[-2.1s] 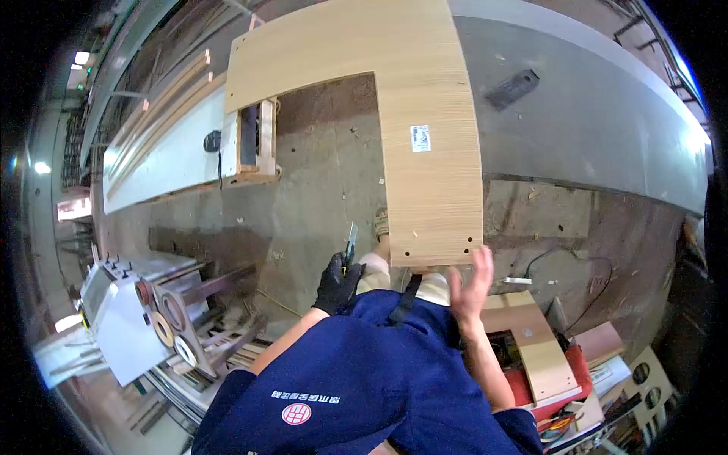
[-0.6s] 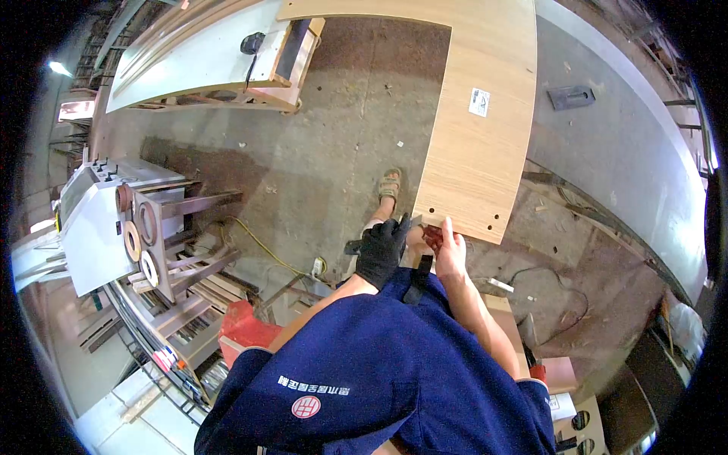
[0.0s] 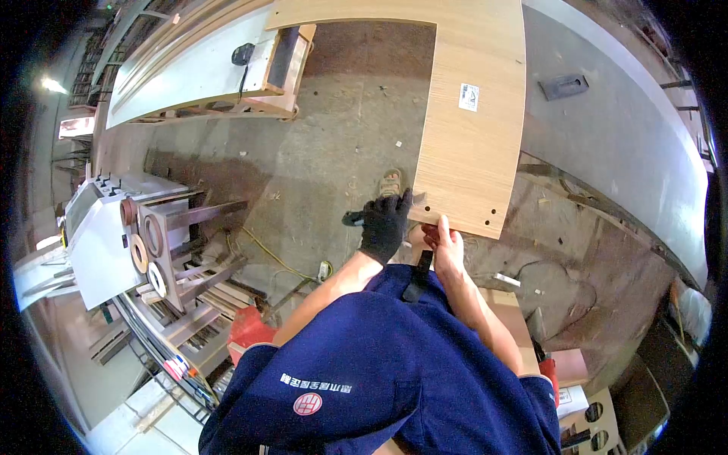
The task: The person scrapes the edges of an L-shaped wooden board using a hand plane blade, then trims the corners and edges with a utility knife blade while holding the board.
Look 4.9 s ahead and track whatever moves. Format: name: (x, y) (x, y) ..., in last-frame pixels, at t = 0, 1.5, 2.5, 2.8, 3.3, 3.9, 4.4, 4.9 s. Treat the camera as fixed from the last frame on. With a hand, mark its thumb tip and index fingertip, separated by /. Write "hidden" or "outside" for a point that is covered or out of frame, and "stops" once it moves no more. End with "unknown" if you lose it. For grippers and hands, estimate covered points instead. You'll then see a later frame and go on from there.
L-shaped wooden board: (474, 40) (473, 32) (470, 14) (466, 6) outside outside (450, 1) (453, 1)
black-handled utility knife: (384, 209) (408, 54) (413, 37) (412, 36) (418, 36) (426, 33) stops
left hand: (400, 211)/(408, 191) (420, 55)/(428, 41) (426, 35)/(430, 27) (423, 31)/(427, 22) (429, 41)/(428, 29) (424, 47)/(421, 25) stops
right hand: (444, 217)/(432, 221) (444, 220)/(430, 226) (436, 228)/(440, 235) (472, 134)/(477, 138) (450, 23)/(452, 13) (447, 26)/(443, 14) (447, 30)/(442, 16) (447, 32)/(440, 16)

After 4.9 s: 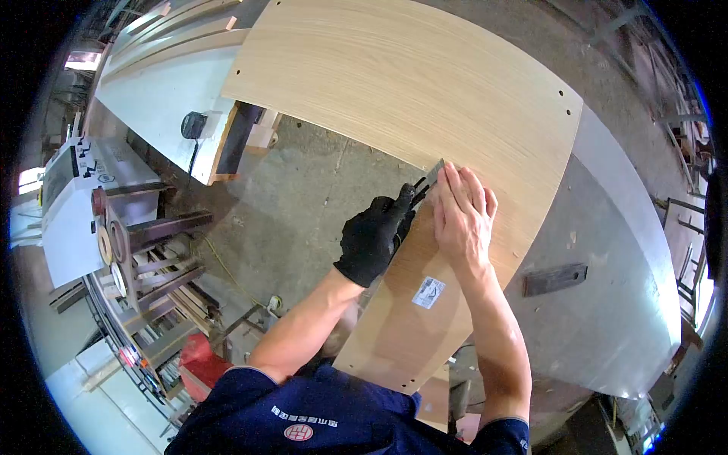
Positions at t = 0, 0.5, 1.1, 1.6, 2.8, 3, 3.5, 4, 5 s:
L-shaped wooden board: (478, 139) (447, 130) (351, 101) (293, 66) (203, 51) (197, 51) (185, 59) (157, 66) (157, 66)
black-handled utility knife: (412, 198) (384, 186) (282, 137) (250, 128) (213, 116) (211, 117) (209, 115) (193, 203) (186, 236)
left hand: (403, 219)/(408, 187) (380, 206)/(377, 175) (283, 155)/(276, 129) (252, 147)/(244, 120) (215, 133)/(207, 114) (214, 134)/(205, 113) (212, 129)/(203, 112) (195, 210)/(189, 199) (187, 242)/(188, 239)
right hand: (441, 201)/(444, 172) (413, 185)/(411, 156) (303, 135)/(299, 107) (268, 122)/(262, 97) (228, 110)/(220, 89) (227, 111)/(219, 88) (226, 112)/(218, 89) (214, 117)/(210, 92) (188, 90)/(191, 79)

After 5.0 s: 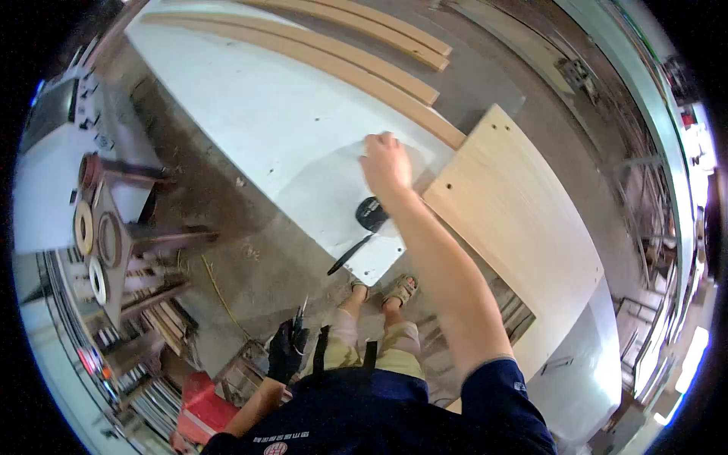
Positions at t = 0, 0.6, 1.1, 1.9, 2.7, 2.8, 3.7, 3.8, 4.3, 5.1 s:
L-shaped wooden board: (552, 273) (552, 273) (585, 326) (578, 373) (578, 359) (578, 359) (572, 341) (572, 339) (569, 335) (569, 333)
black-handled utility knife: (299, 322) (359, 320) (453, 266) (513, 317) (519, 348) (521, 350) (543, 345) (541, 325) (529, 275) (506, 244)
left hand: (306, 332)/(296, 323) (358, 333)/(352, 325) (468, 236)/(459, 231) (532, 299)/(522, 299) (520, 354)/(516, 350) (524, 357)/(520, 352) (542, 347)/(556, 335) (541, 324)/(554, 314) (527, 283)/(537, 271) (507, 251)/(508, 245)
right hand: (364, 154)/(369, 140) (487, 311)/(493, 299) (495, 407)/(483, 412) (500, 437)/(485, 439) (528, 386)/(539, 376) (523, 376)/(532, 362) (568, 347)/(581, 341) stops

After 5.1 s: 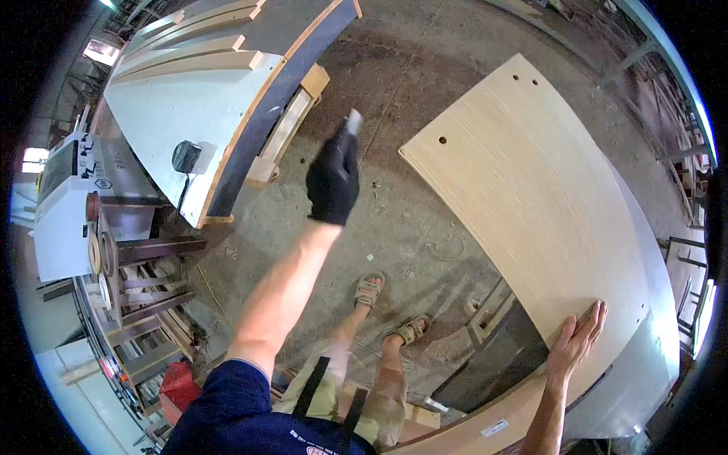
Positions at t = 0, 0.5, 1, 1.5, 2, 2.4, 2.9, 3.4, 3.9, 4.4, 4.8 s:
L-shaped wooden board: (574, 290) (577, 288) (574, 288) (567, 284) (567, 287) (560, 290) (556, 300) (556, 315) (554, 302) (553, 303) (555, 308)
black-handled utility knife: (346, 139) (433, 225) (398, 185) (384, 149) (419, 202) (475, 304) (453, 258) (448, 280) (484, 331) (480, 310) (499, 334)
left hand: (353, 149)/(357, 141) (419, 225)/(446, 192) (406, 189)/(424, 157) (390, 155)/(396, 126) (421, 208)/(438, 179) (472, 312)/(492, 294) (460, 278)/(479, 247) (445, 288)/(461, 266) (483, 339)/(506, 318) (479, 322)/(500, 296) (493, 336)/(520, 317)
right hand: (576, 319)/(600, 303) (576, 318)/(600, 302) (576, 319)/(600, 302) (560, 306)/(589, 293) (560, 315)/(585, 295) (560, 316)/(581, 292) (568, 319)/(589, 297) (560, 326)/(585, 302) (552, 310)/(578, 284) stops

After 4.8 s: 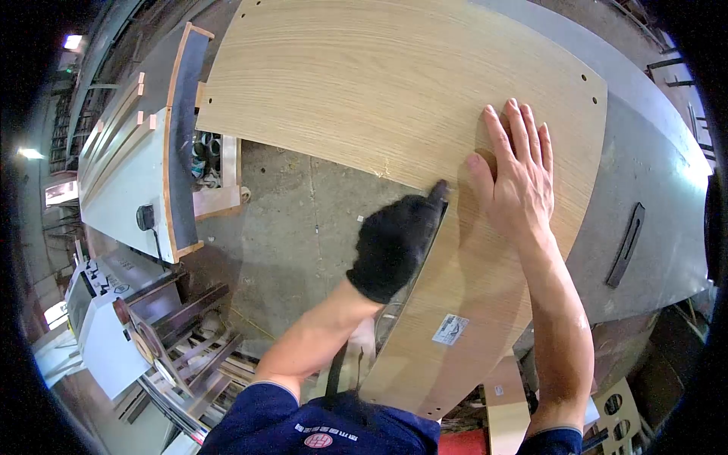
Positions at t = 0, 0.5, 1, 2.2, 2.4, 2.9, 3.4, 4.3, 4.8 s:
L-shaped wooden board: (466, 146) (462, 146) (457, 145) (481, 156) (481, 165) (482, 166) (483, 170) (489, 174) (491, 177)
black-handled utility knife: (423, 212) (391, 200) (413, 210) (410, 205) (393, 248) (396, 231) (405, 228) (379, 273) (383, 272)
left hand: (423, 217)/(434, 180) (391, 207)/(403, 177) (412, 218)/(433, 185) (423, 225)/(448, 198) (404, 260)/(435, 258) (416, 250)/(433, 234) (420, 248)/(448, 227) (398, 288)/(423, 275) (406, 292)/(433, 283)

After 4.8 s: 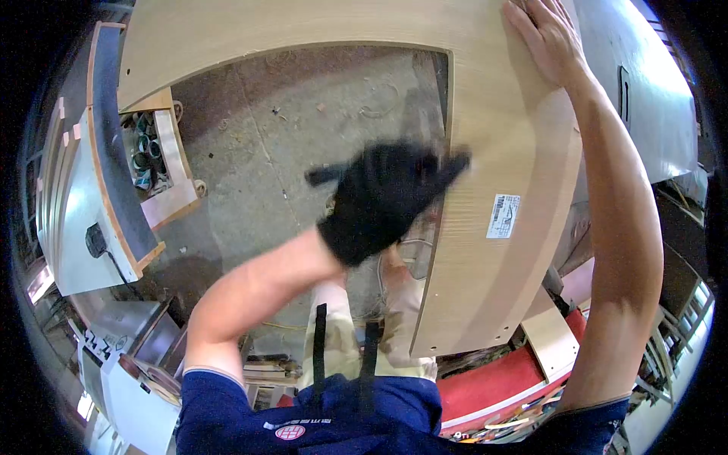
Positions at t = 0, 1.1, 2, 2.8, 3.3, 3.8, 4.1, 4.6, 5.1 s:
L-shaped wooden board: (480, 34) (487, 41) (539, 58) (533, 55) (500, 39) (500, 53) (512, 85) (516, 95) (512, 108)
black-handled utility knife: (392, 167) (371, 211) (504, 38) (501, 39) (450, 93) (427, 178) (393, 321) (388, 337) (390, 337)
left hand: (431, 185)/(465, 156) (398, 197)/(405, 175) (530, 37)/(517, 26) (527, 36)/(517, 27) (464, 98)/(478, 77) (448, 176)/(482, 161) (418, 333)/(450, 334) (415, 355)/(445, 351) (409, 349)/(439, 337)
right hand: (518, 9)/outside (526, 9)/outside (574, 247)/(586, 234) (594, 255)/(616, 235) (555, 275)/(543, 286) (547, 270)/(530, 267) (548, 271)/(531, 267) (550, 270)/(532, 269) (548, 271)/(530, 273)

